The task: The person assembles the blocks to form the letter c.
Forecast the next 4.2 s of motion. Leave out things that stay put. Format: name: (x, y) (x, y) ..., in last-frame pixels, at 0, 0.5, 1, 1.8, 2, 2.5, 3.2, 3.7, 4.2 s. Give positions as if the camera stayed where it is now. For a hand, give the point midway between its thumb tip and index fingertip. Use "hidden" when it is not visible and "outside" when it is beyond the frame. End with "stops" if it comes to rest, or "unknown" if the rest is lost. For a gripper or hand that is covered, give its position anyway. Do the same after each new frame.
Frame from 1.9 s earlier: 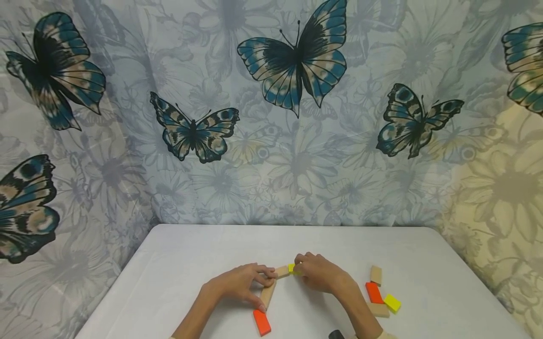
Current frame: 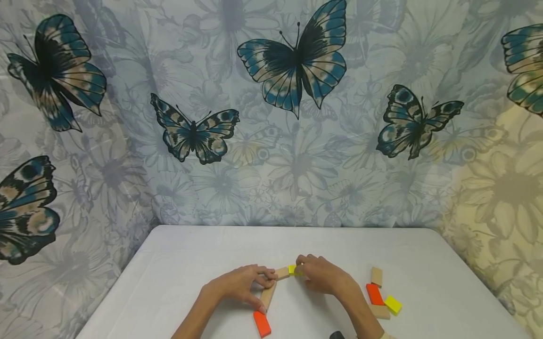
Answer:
plain wooden block: (377, 276) (377, 276) (377, 276) (372, 270) (371, 268) (368, 265) (366, 264) (358, 261) (338, 266)
right hand: (310, 282) (311, 278) (325, 270) (368, 268) (374, 272) (372, 272) (370, 272) (364, 267) (346, 275)

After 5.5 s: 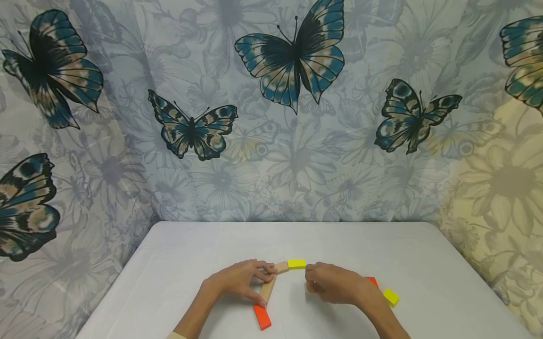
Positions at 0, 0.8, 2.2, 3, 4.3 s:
plain wooden block: (311, 286) (292, 323) (278, 334) stops
right hand: (322, 295) (299, 325) (287, 335) (289, 332) (320, 309)

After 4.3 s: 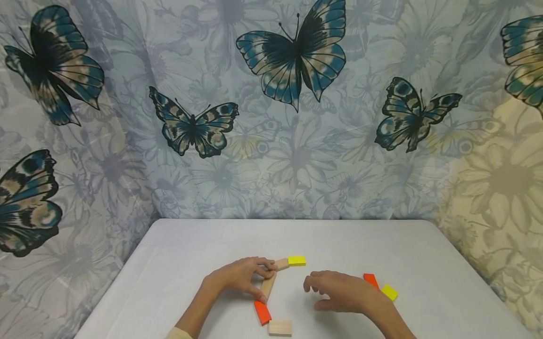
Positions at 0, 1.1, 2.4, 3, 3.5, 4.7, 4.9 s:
plain wooden block: hidden hidden (362, 296) (346, 280) (336, 269) (315, 259) (313, 258)
right hand: (320, 305) (369, 301) (371, 299) (354, 284) (343, 273) (318, 260) (317, 260)

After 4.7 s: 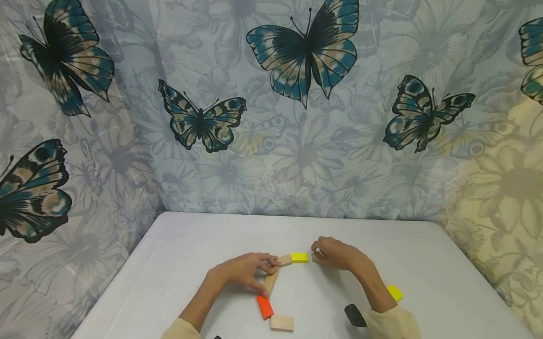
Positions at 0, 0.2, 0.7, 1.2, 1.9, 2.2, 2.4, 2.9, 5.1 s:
right hand: (322, 258) (321, 258) (319, 257) (319, 258) (319, 260) (320, 260) (321, 260) (336, 265) (372, 284)

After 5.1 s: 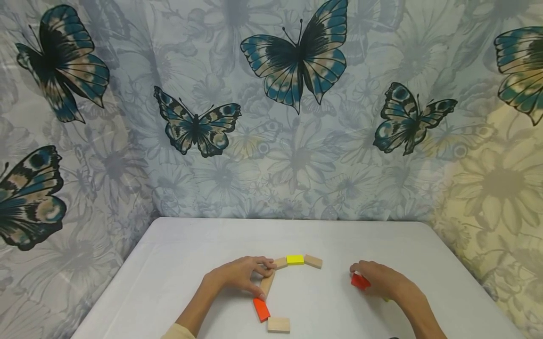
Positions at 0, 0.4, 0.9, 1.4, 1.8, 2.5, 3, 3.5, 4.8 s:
red-orange block: (361, 282) (357, 282) (353, 284) (341, 289) (332, 296) (315, 312) (305, 322) (301, 322) (300, 321)
right hand: (365, 283) (365, 286) (362, 290) (348, 294) (341, 301) (324, 317) (311, 328) (307, 328) (305, 328)

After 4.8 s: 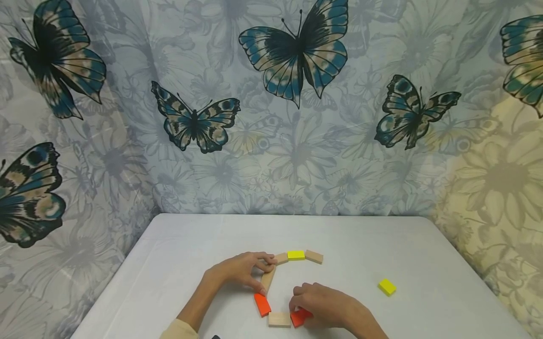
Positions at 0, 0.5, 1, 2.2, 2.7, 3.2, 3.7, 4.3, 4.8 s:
yellow block: (387, 286) (387, 286) (387, 286) hidden hidden hidden (379, 288) (369, 288) (358, 289)
right hand: (305, 323) (305, 324) (310, 318) (363, 283) unknown

